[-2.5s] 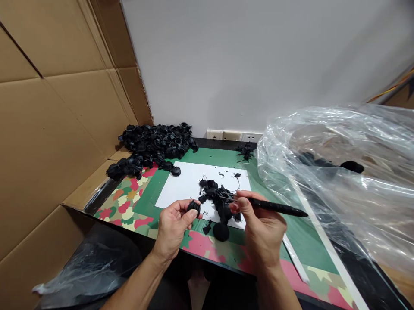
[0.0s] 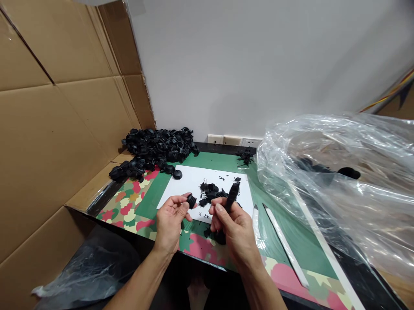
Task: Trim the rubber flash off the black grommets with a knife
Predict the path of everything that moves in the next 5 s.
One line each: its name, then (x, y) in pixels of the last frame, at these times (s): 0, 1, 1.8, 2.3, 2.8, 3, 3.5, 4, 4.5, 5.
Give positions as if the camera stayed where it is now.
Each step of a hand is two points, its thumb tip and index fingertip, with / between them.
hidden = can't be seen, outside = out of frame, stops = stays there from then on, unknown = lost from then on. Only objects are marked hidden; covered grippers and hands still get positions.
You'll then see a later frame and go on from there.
black-handled trimming knife: (231, 198) (219, 198) (239, 206) (253, 212) (220, 203) (214, 208) (210, 196) (241, 183) (219, 201) (222, 185)
black rubber grommet: (220, 236) (220, 236) (220, 236) (221, 222) (209, 201) (204, 201) (206, 199) (205, 201) (206, 204) (216, 234)
left hand: (190, 200)/(186, 201) (202, 210)/(187, 193) (206, 200)/(208, 202) (217, 230)/(220, 216) (210, 209)/(203, 206) (210, 205)/(202, 203) (211, 205)/(201, 203) (207, 205)/(199, 200) (210, 209)/(203, 205) (212, 226)/(206, 219)
right hand: (216, 202)/(214, 202) (206, 201)/(205, 201) unknown

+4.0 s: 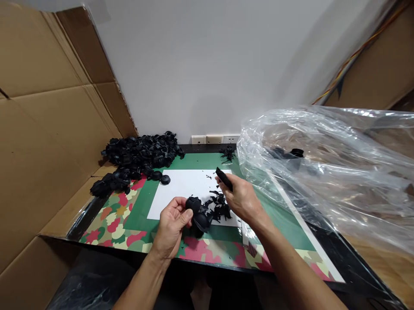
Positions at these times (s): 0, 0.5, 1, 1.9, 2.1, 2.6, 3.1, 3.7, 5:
black-handled trimming knife: (226, 181) (208, 202) (209, 186) (206, 201) (200, 203) (222, 187) (201, 208) (207, 205) (205, 192)
black rubber grommet: (193, 206) (194, 209) (206, 237) (192, 212) (190, 212) (179, 201) (182, 201) (191, 207) (182, 200)
left hand: (196, 209)/(189, 204) (200, 212)/(193, 209) (204, 228)/(197, 223) (195, 214)/(190, 203) (191, 213)/(193, 205) (180, 199)/(176, 193) (181, 197)/(178, 194) (192, 204)/(187, 199) (185, 201)/(180, 193)
right hand: (221, 181)/(216, 182) (203, 204)/(206, 212) (214, 193)/(210, 193) (202, 205)/(202, 211) (204, 207)/(200, 210) (215, 189)/(217, 196) (193, 209)/(191, 207) (201, 203)/(201, 210) (200, 193)/(202, 198)

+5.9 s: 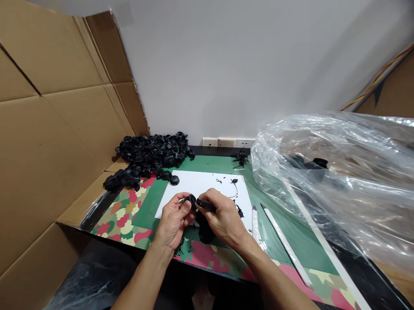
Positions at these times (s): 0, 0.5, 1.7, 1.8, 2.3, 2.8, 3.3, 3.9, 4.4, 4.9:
black-handled trimming knife: (206, 206) (228, 176) (224, 213) (219, 215) (215, 215) (218, 213) (216, 214) (216, 214) (218, 212) (243, 206)
black rubber grommet: (190, 202) (175, 195) (197, 211) (197, 213) (197, 218) (200, 211) (193, 212) (193, 211) (193, 209) (198, 212)
black rubber grommet: (211, 215) (214, 207) (216, 191) stops
left hand: (191, 199)/(188, 196) (168, 190)/(177, 189) (204, 218)/(195, 204) (204, 220)/(196, 205) (195, 211)/(192, 207) (201, 213)/(197, 214) (193, 207)/(190, 213) (193, 204)/(190, 212) (195, 206)/(188, 209) (198, 209)/(191, 212)
right hand: (200, 205)/(198, 210) (218, 176)/(219, 182) (208, 212)/(209, 217) (203, 215)/(203, 218) (206, 215)/(206, 221) (200, 213)/(205, 212) (198, 213)/(201, 211) (197, 214)/(201, 211) (198, 213)/(204, 215) (234, 197)/(222, 197)

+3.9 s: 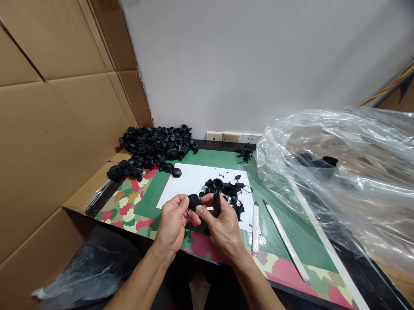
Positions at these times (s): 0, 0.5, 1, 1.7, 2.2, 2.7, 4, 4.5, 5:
black-handled trimming knife: (217, 206) (219, 205) (245, 199) (241, 207) (238, 213) (232, 223) (218, 204) (218, 199) (222, 197)
black rubber grommet: (193, 202) (193, 201) (198, 204) (201, 203) (201, 204) (202, 206) (194, 202) (198, 206) (195, 202)
left hand: (194, 195)/(191, 203) (196, 198)/(189, 200) (198, 201)/(191, 203) (203, 205)/(193, 207) (205, 207)/(193, 208) (206, 208)/(194, 208) (195, 199)/(186, 201) (196, 199)/(192, 195) (194, 197)/(191, 196)
right hand: (197, 205)/(201, 203) (199, 204)/(204, 207) (236, 190)/(223, 190) (222, 202)/(219, 200) (213, 210)/(213, 208) (209, 214)/(204, 216) (209, 206)/(204, 198) (202, 203)/(203, 205) (205, 199)/(206, 205)

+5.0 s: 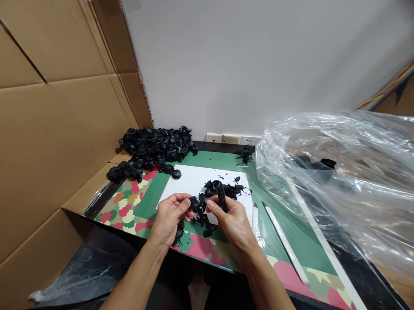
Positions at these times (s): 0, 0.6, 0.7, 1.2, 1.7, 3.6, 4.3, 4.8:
black-handled trimming knife: (222, 199) (213, 202) (215, 201) (214, 202) (215, 202) (222, 215) (357, 175) (316, 181)
black rubber grommet: (195, 204) (197, 203) (198, 204) (198, 205) (196, 206) (191, 211) (316, 167) hidden
left hand: (193, 198)/(191, 198) (195, 201)/(191, 201) (194, 202)/(192, 201) (193, 204)/(194, 206) (189, 203)/(189, 205) (186, 206)/(186, 210) (200, 182)/(203, 185) (207, 195)/(206, 195)
right hand: (205, 200)/(206, 206) (199, 202)/(202, 215) (201, 201)/(203, 215) (199, 202)/(205, 213) (201, 202)/(207, 213) (205, 212)/(205, 219) (318, 172)/(319, 174) (290, 180)/(284, 180)

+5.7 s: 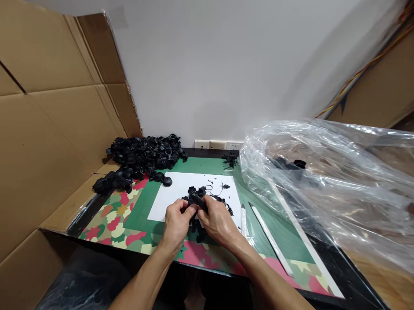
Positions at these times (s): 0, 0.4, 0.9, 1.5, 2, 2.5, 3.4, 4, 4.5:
black-handled trimming knife: (200, 202) (216, 184) (206, 204) (207, 202) (203, 191) (210, 183) (201, 200) (201, 192) (224, 180)
black rubber grommet: (193, 202) (193, 202) (189, 211) (194, 206) (196, 210) (193, 204) (186, 197) (192, 207) (185, 202)
left hand: (196, 203)/(194, 211) (197, 205)/(192, 217) (191, 202)/(191, 208) (201, 203)/(196, 210) (208, 213)/(204, 218) (194, 201)/(193, 191) (186, 196)/(185, 193) (195, 203)/(190, 202) (182, 198)/(180, 196)
right hand: (202, 208)/(199, 209) (218, 190)/(215, 191) (202, 204)/(195, 201) (204, 201)/(198, 202) (201, 193)/(201, 196) (205, 185)/(207, 191) (193, 198)/(189, 194) (195, 194)/(195, 199) (217, 180)/(214, 180)

